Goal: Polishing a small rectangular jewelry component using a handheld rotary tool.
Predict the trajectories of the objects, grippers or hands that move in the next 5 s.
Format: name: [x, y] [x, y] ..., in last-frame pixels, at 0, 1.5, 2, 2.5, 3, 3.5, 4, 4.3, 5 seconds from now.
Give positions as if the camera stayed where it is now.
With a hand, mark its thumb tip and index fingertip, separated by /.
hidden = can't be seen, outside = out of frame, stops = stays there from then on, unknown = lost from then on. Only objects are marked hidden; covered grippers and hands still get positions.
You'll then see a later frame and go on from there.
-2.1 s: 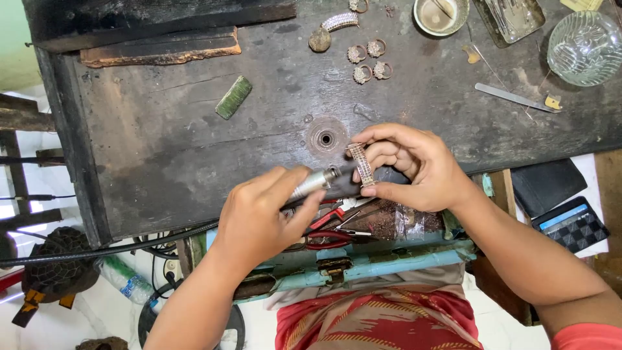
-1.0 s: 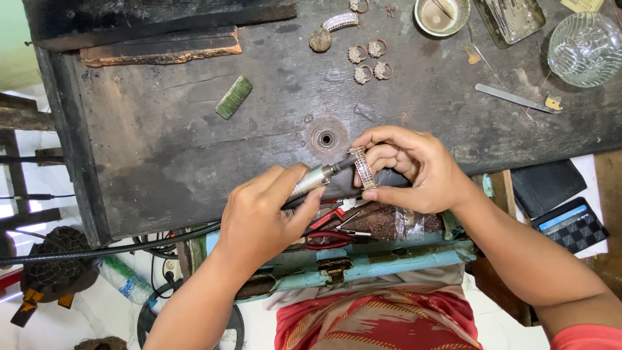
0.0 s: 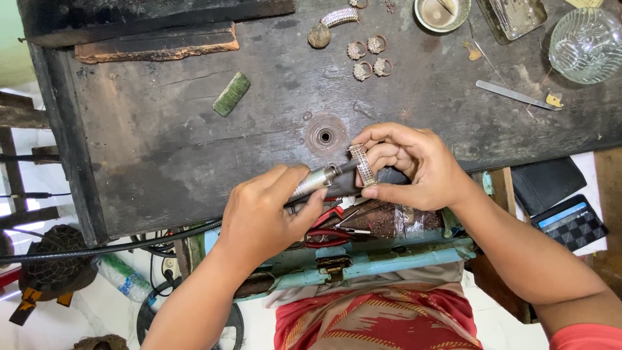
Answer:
silver rotary tool handpiece: [307, 183] [311, 190] [312, 192] [312, 194] [303, 177] [305, 179] [306, 186] stops
left hand: [320, 190]/[310, 180] [323, 196]/[313, 185] [322, 200]/[314, 186] [321, 204]/[314, 189] [312, 184]/[304, 175] [314, 187]/[304, 176] [315, 194]/[305, 182] stops

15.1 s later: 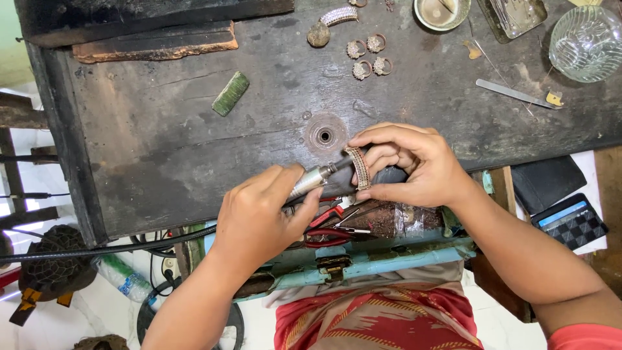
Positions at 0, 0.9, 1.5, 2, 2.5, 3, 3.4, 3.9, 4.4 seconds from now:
silver rotary tool handpiece: [305, 182] [304, 179] [300, 176] [293, 170] [295, 170] [298, 173] [302, 177] [306, 181] [310, 189]
curved rectangular studded jewelry piece: [361, 167] [362, 168] [363, 169] [364, 149] [361, 153] [360, 137] [358, 145] [356, 154] [355, 156]
left hand: [314, 191]/[304, 177] [314, 187]/[302, 176] [308, 182]/[298, 172] [305, 176]/[291, 167] [306, 178]/[292, 167] [310, 181]/[297, 169] [313, 185]/[301, 173] [315, 189]/[304, 177] [319, 196]/[309, 184]
right hand: [360, 195]/[356, 148] [358, 197]/[356, 145] [362, 194]/[357, 145] [364, 183]/[358, 123] [371, 155]/[370, 131] [367, 164]/[373, 150] [356, 172]/[359, 120] [361, 177]/[358, 129] [361, 175]/[352, 133]

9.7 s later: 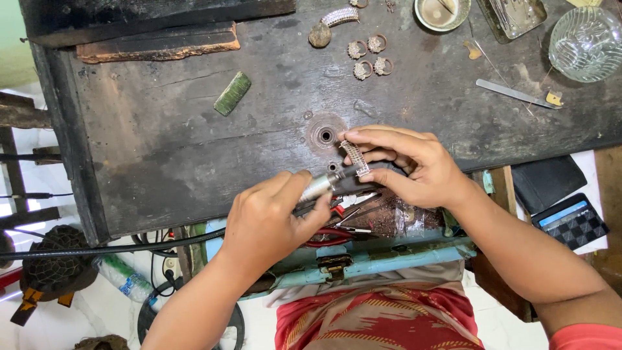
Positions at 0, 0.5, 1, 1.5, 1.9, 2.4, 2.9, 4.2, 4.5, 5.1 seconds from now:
silver rotary tool handpiece: [314, 188] [308, 182] [316, 189] [307, 181] [307, 181] [311, 183] [317, 189] [306, 177] [309, 182] [309, 184]
left hand: [326, 194]/[311, 184] [322, 190]/[306, 179] [327, 197]/[313, 185] [318, 189]/[304, 177] [318, 189]/[303, 177] [323, 191]/[309, 179] [326, 198]/[313, 185] [318, 185]/[302, 175] [320, 190]/[304, 178] [321, 192]/[305, 180]

